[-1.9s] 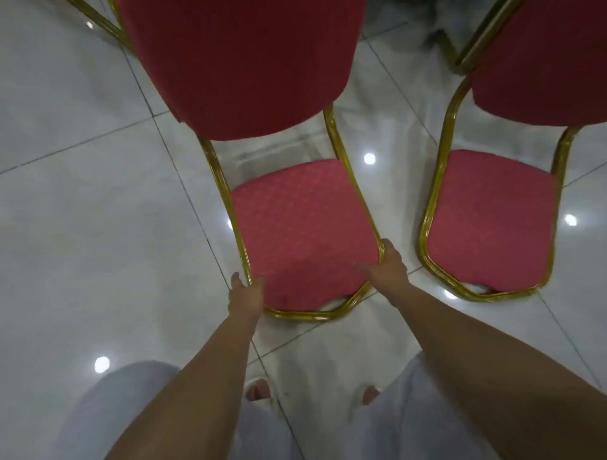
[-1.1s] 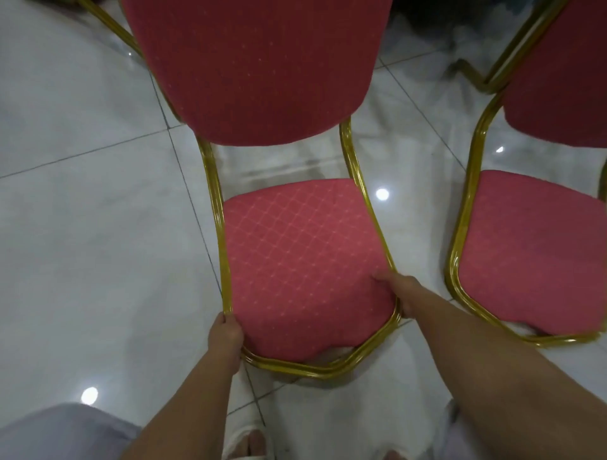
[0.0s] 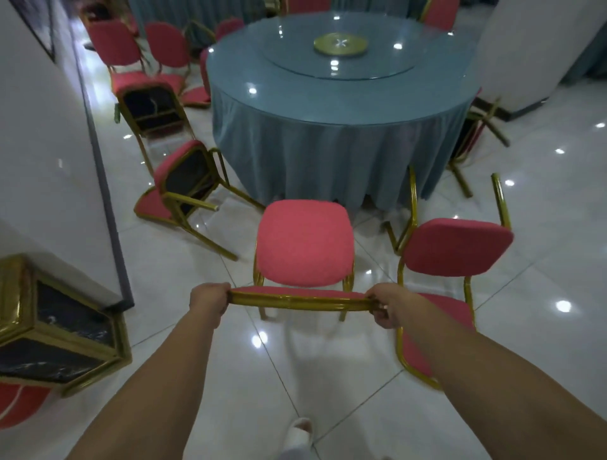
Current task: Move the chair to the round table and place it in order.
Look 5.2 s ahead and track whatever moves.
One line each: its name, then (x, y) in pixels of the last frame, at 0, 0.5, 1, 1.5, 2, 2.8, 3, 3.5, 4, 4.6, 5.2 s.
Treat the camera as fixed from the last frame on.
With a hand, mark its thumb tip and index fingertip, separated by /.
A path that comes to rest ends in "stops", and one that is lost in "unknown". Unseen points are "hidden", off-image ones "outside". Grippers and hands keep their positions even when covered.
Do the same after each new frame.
red padded chair with gold frame: (303, 266) (303, 243) (262, 248) stops
red padded chair with gold frame: (446, 280) (446, 280) (446, 280) (446, 280) (446, 280) (446, 280) (432, 293) (430, 294) (467, 286) (527, 261) (521, 226)
left hand: (229, 286)/(228, 291) (280, 221)/(268, 218) (413, 293)/(400, 251) (500, 335)/(469, 297) (483, 345)/(457, 323) (414, 339)/(398, 334) (408, 339)/(395, 343) (407, 339)/(400, 344) (439, 347)/(431, 344) (531, 298)/(527, 297) (570, 236)/(543, 235)
right hand: (368, 304)/(370, 305) (375, 265)/(390, 262) (496, 329)/(515, 323) outside (595, 370)/(605, 355) (475, 352)/(488, 351) (468, 349)/(476, 353) (467, 349)/(468, 355) (533, 355)/(532, 358) outside outside

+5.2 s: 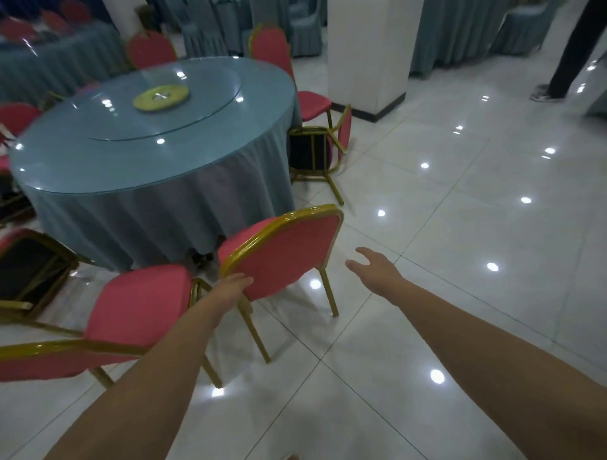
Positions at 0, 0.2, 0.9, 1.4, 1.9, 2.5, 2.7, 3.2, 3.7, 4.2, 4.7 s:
red padded chair with gold frame: (280, 256) (261, 246) stops
left hand: (253, 277)/(248, 277) (290, 295)/(284, 284) (400, 210)/(393, 197) (402, 155)/(395, 150) (389, 110)/(378, 108) (374, 77)/(366, 79) (371, 71)/(365, 73) (362, 62)/(351, 67) (355, 66)/(347, 70) (359, 85)/(349, 88) (350, 107)/(344, 108)
right hand: (346, 258)/(357, 248) (378, 264)/(386, 260) (441, 206)/(451, 206) (443, 154)/(451, 155) (432, 99)/(435, 100) (405, 65)/(407, 65) (399, 59)/(400, 60) (384, 54)/(383, 58) (372, 52)/(368, 55) (363, 72)/(356, 78) (354, 103)/(346, 105)

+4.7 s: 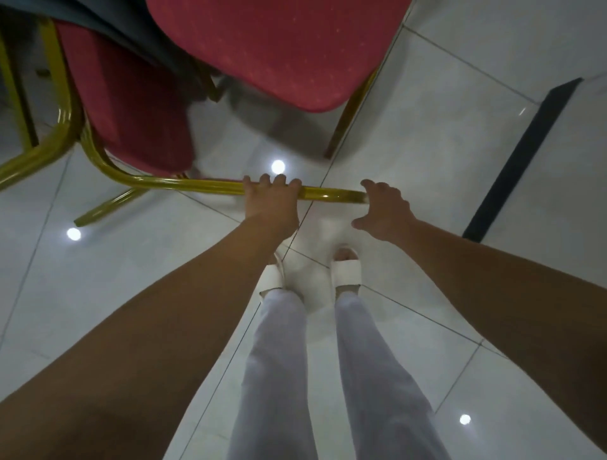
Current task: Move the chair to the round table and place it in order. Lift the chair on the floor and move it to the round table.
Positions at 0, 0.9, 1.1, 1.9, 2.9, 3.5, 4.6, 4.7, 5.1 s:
red padded chair with gold frame: (156, 142) (138, 178) (125, 189) (9, 205) outside outside stops
left hand: (288, 213)/(296, 182) (217, 263)/(237, 256) (135, 348)/(178, 325) outside unknown
right hand: (352, 222)/(363, 184) (327, 295)/(323, 287) (321, 450)/(329, 408) unknown

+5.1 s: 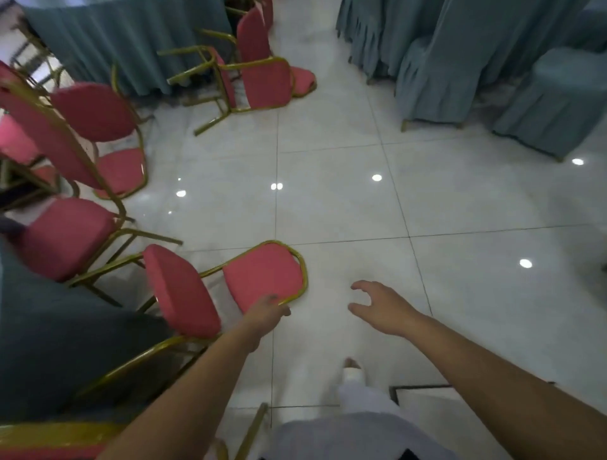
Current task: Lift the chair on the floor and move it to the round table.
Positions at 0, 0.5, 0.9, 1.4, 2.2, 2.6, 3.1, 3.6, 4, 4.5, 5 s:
red padded chair with gold frame: (220, 285) (220, 285) (220, 285) (220, 285) (220, 285) (236, 290) (242, 259) (222, 218) (186, 238) stops
left hand: (288, 311)/(278, 297) (268, 219)/(258, 215) (245, 201)/(223, 200) (296, 203)/(273, 216) (303, 275)/(293, 290) (290, 287)/(282, 296) (299, 255)/(295, 266) (274, 193)/(275, 186) (236, 165)/(226, 182) (222, 99)/(205, 110) (194, 70)/(181, 78)
right hand: (348, 305)/(351, 286) (303, 196)/(305, 188) (265, 171)/(260, 170) (278, 163)/(263, 170) (286, 242)/(265, 243) (268, 253)/(253, 249) (273, 208)/(263, 208) (222, 135)/(222, 133) (212, 109)/(205, 119) (217, 69)/(211, 75) (199, 45)/(194, 51)

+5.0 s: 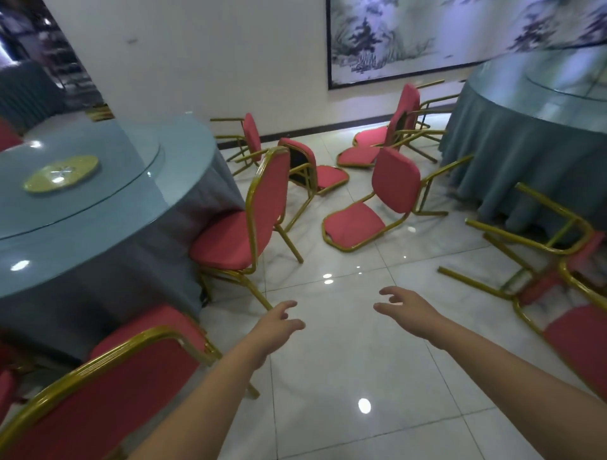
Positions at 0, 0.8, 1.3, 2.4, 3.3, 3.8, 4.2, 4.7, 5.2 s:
red padded chair with gold frame: (308, 171) (308, 171) (308, 171) (308, 171) (300, 175) (309, 155) (301, 158) (288, 164) (267, 133)
left hand: (304, 321)/(298, 302) (333, 183)/(331, 180) (325, 149)/(321, 150) (283, 133)/(276, 138) (286, 145)/(281, 149) (290, 121)/(289, 124) (271, 129)/(272, 127) (265, 138)/(261, 139) (280, 73)/(275, 70)
right hand: (373, 302)/(378, 291) (362, 175)/(366, 176) (361, 143)/(364, 146) (311, 141)/(317, 150) (308, 156)/(309, 168) (315, 140)/(315, 145) (299, 140)/(306, 149) (289, 132)/(289, 135) (309, 100)/(310, 100)

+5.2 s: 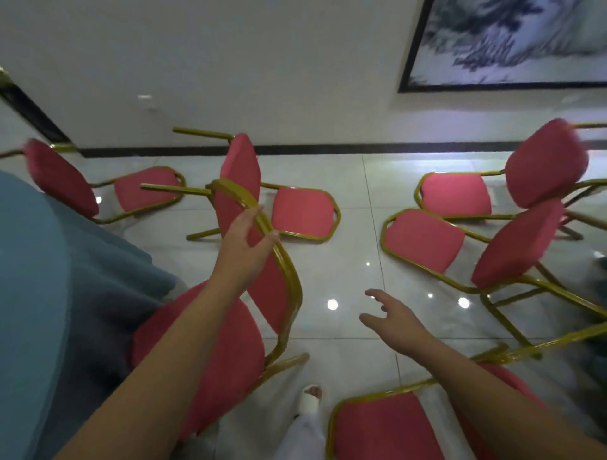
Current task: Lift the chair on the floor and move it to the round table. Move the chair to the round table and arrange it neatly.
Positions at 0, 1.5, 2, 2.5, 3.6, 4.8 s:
red padded chair with gold frame: (232, 318) (235, 242) stops
red padded chair with gold frame: (258, 194) (258, 194) (258, 194) (258, 194) (258, 194) (257, 133)
left hand: (276, 228)/(264, 202) (344, 161)/(334, 156) (322, 129)/(310, 133) (316, 124)/(305, 133) (328, 213)/(325, 231) (299, 128)/(303, 127)
right hand: (360, 314)/(364, 291) (404, 133)/(397, 126) (361, 84)/(356, 81) (333, 77)/(323, 79) (323, 182)/(309, 177) (278, 79)/(267, 81)

